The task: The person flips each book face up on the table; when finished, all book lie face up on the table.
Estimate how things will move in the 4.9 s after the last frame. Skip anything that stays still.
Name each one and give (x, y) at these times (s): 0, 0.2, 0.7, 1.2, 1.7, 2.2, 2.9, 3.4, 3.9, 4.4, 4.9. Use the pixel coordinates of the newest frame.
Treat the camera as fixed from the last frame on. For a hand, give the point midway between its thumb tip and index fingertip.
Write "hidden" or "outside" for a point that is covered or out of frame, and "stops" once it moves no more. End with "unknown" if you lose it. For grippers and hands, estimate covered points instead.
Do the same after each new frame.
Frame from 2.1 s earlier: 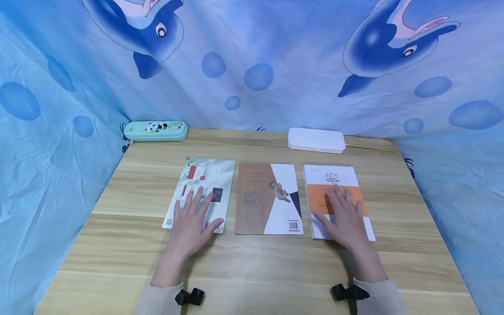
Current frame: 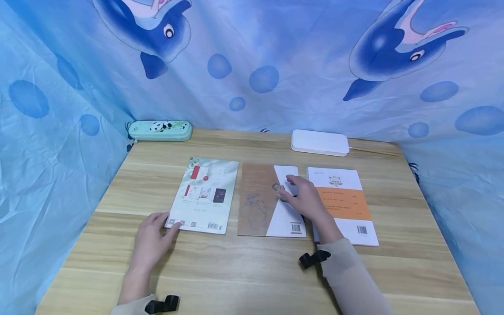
white magazine with dark square cover picture: (204, 194) (204, 194) (204, 194) (204, 194) (204, 194) (204, 194) (203, 195) (204, 197) (203, 191) (202, 185) (192, 177)
right hand: (278, 184) (274, 182) (261, 178) (250, 174) (241, 169) (235, 164) (232, 164) (231, 163) (232, 161) (227, 149) (221, 134)

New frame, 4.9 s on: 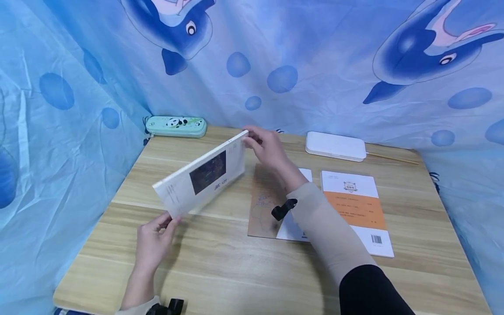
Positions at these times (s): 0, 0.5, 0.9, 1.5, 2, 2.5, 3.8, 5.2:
white magazine with dark square cover picture: (206, 175) (203, 180) (208, 190) (209, 194) (211, 194) (206, 192) (209, 194) (209, 194)
left hand: (172, 217) (172, 220) (166, 222) (165, 206) (172, 190) (164, 194) (178, 220) (234, 212)
right hand: (237, 134) (230, 135) (231, 155) (239, 182) (241, 195) (241, 187) (232, 173) (293, 182)

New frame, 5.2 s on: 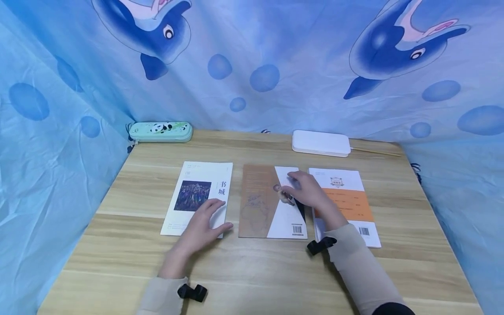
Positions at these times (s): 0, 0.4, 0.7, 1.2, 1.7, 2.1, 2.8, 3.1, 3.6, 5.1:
brown and white Da Vinci book: (272, 200) (272, 200) (272, 201) (271, 202) (273, 203) (272, 201) (274, 197) (273, 192) (270, 181) (264, 203)
left hand: (223, 215) (238, 224) (242, 228) (239, 226) (241, 228) (240, 227) (234, 221) (231, 218) (227, 213) (225, 216)
right hand: (281, 181) (290, 185) (291, 177) (295, 175) (298, 175) (302, 174) (307, 168) (306, 162) (308, 153) (279, 160)

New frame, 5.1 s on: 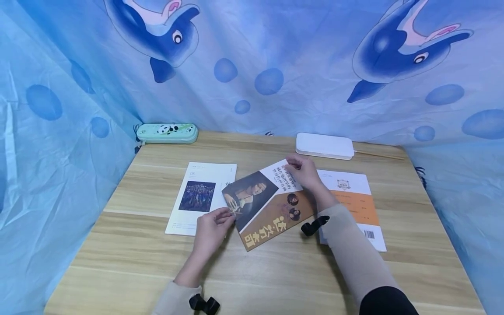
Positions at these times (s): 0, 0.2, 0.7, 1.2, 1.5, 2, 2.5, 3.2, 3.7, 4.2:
left hand: (229, 216) (228, 215) (228, 206) (232, 195) (232, 196) (233, 205) (243, 219) (247, 224) (250, 216) (274, 219)
right hand: (282, 161) (281, 166) (289, 186) (298, 208) (299, 207) (299, 197) (295, 182) (292, 178) (299, 177) (327, 180)

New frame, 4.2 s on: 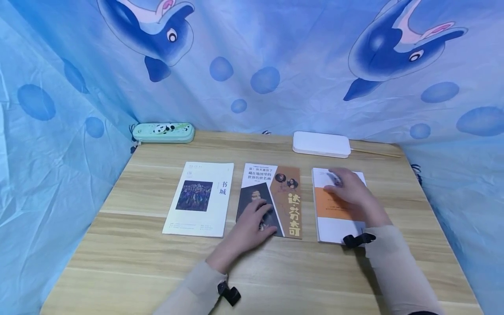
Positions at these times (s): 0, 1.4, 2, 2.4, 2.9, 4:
orange-banded book with illustrated cover: (345, 206) (344, 208) (337, 208) (339, 209) (341, 206) (347, 190)
left hand: (271, 218) (323, 245) (312, 237) (312, 236) (311, 234) (308, 218)
right hand: (324, 178) (353, 178) (357, 182) (358, 183) (365, 177) (380, 162)

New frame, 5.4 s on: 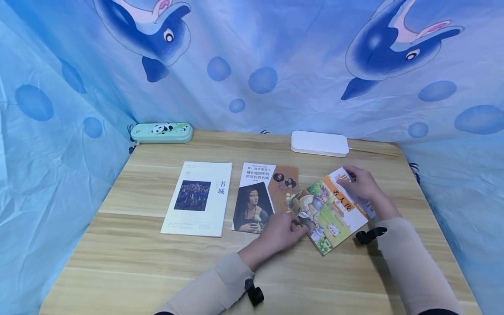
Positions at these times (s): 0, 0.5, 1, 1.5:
left hand: (302, 233) (297, 211) (299, 210) (309, 230)
right hand: (338, 173) (356, 193) (366, 198) (360, 186)

